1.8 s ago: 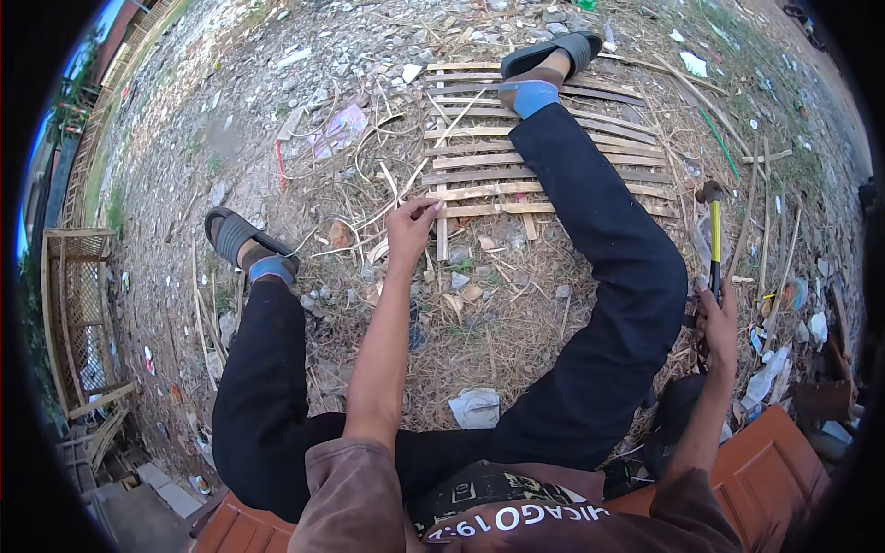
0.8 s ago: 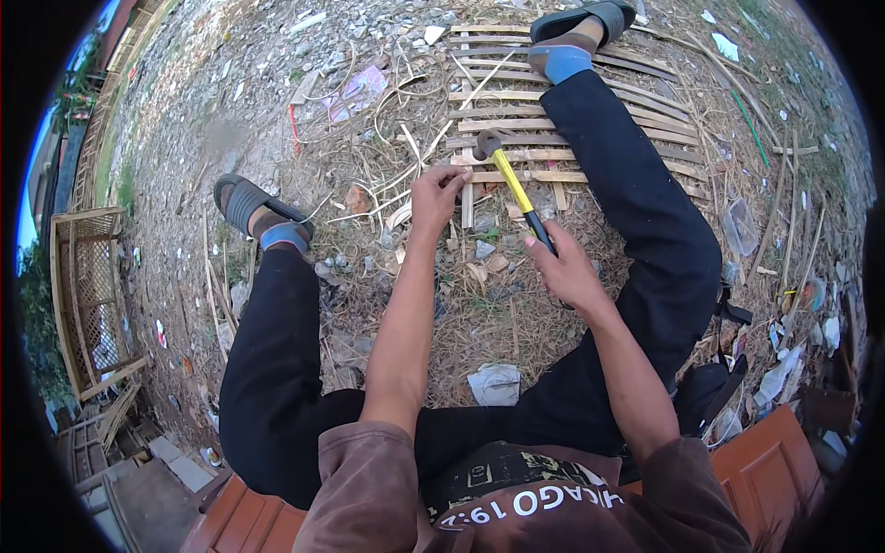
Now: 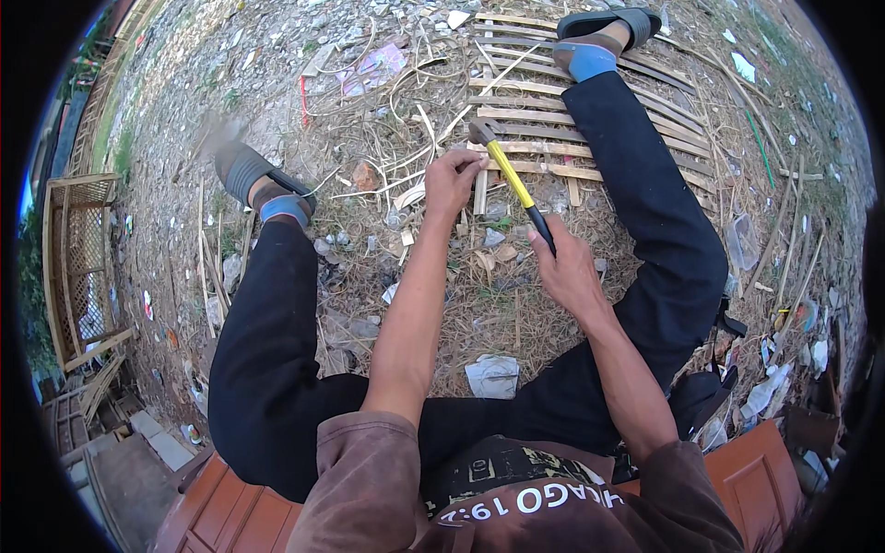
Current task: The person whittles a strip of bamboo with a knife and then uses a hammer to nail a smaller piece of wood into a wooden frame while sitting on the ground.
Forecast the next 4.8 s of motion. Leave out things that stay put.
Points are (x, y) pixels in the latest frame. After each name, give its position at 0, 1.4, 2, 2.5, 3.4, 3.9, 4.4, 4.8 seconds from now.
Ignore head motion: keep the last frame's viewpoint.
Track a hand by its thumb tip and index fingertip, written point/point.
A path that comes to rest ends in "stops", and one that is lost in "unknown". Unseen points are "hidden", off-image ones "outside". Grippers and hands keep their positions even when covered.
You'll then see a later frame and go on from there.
claw hammer with yellow and black handle: (520, 189) (519, 185) (519, 193) (524, 176) (559, 181) (545, 188) (557, 196) (557, 196)
left hand: (482, 164)/(479, 159) (481, 165)/(477, 160) (482, 163)/(477, 159) (490, 168)/(481, 159) (472, 149)/(469, 139) (436, 147)/(436, 139) (408, 150)/(410, 144) (410, 156)/(410, 150)
right hand: (534, 235)/(544, 236) (536, 233)/(544, 236) (537, 234)/(545, 234) (542, 225)/(550, 226) (564, 227)/(568, 235) (564, 245)/(574, 230) (716, 207)/(720, 201) (736, 254)/(735, 244)

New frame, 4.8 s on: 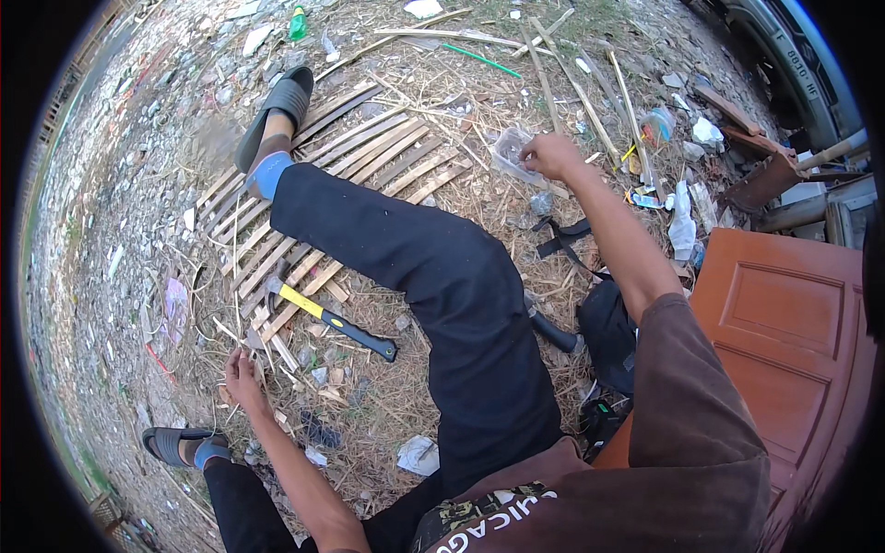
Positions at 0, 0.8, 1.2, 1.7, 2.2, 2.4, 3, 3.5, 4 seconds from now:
small metal nail: hidden hidden hidden (533, 133) (501, 111) (354, 166) (269, 318) stops
left hand: (241, 354)/(239, 347) (244, 353)/(242, 346) (242, 354)/(241, 347) (242, 353)/(242, 347) (241, 351)/(238, 343) (241, 332)/(232, 323) (273, 331)/(256, 319) stops
right hand: (534, 166)/(527, 159) (525, 148)/(527, 143) (529, 134)/(533, 130) (530, 131)/(535, 134) (496, 113)/(501, 113) (356, 173)/(363, 173) (272, 313)/(274, 307) stops

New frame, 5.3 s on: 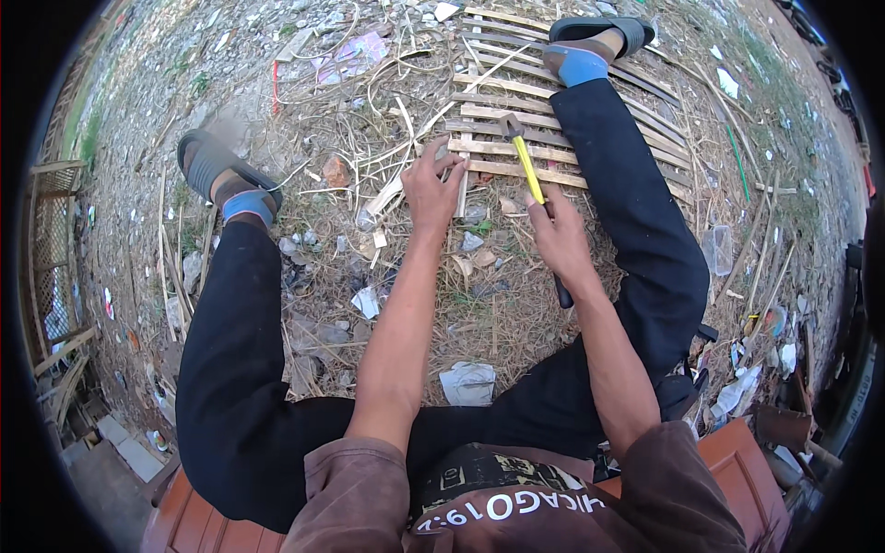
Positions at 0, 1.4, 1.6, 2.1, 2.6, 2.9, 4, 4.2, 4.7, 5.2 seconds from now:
claw hammer with yellow and black handle: (535, 189) (508, 181) (508, 189) (510, 190) (509, 188) (509, 194) (504, 195) (507, 186) (507, 198) (504, 185)
left hand: (466, 163)/(445, 142) (467, 162)/(443, 141) (465, 164)/(440, 140) (465, 162)/(441, 139) (469, 160)/(437, 134) (468, 160)/(435, 133) (448, 163)/(445, 155) stops
right hand: (529, 203)/(535, 197) (510, 202)/(509, 192) (510, 201)/(511, 194) (511, 204)/(510, 197) (513, 206)/(513, 197) (510, 204)/(511, 196) (508, 209)/(510, 199) (511, 206)/(511, 197) (511, 209)/(513, 199) (508, 202)/(512, 195)

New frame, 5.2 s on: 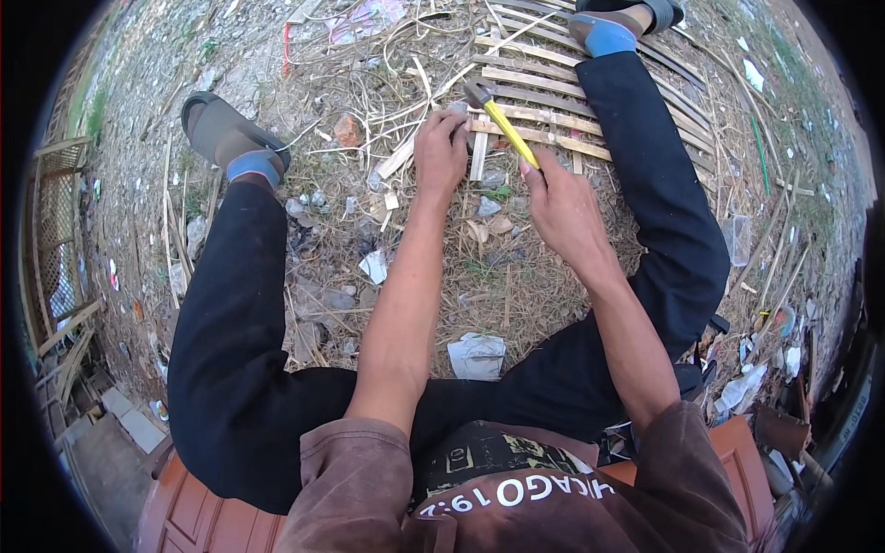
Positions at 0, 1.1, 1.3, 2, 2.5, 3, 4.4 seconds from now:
claw hammer with yellow and black handle: (523, 149) (523, 162) (516, 133) (570, 170) (567, 176) (561, 184) (546, 168)
slatted bamboo frame: (582, 66) (582, 66) (582, 66) (582, 66) (599, 68) (600, 75) (597, 79)
left hand: (462, 127)/(461, 120) (463, 124)/(457, 119) (460, 126)/(456, 121) (486, 169)/(460, 160) (491, 161)/(466, 167) (499, 167)/(478, 175) (503, 172)/(486, 176)
right hand: (526, 167)/(530, 161) (529, 176)/(532, 168) (522, 160)/(526, 154) (571, 189)/(570, 195) (568, 198)/(569, 204) (562, 202)/(564, 210) (552, 173)/(562, 173)

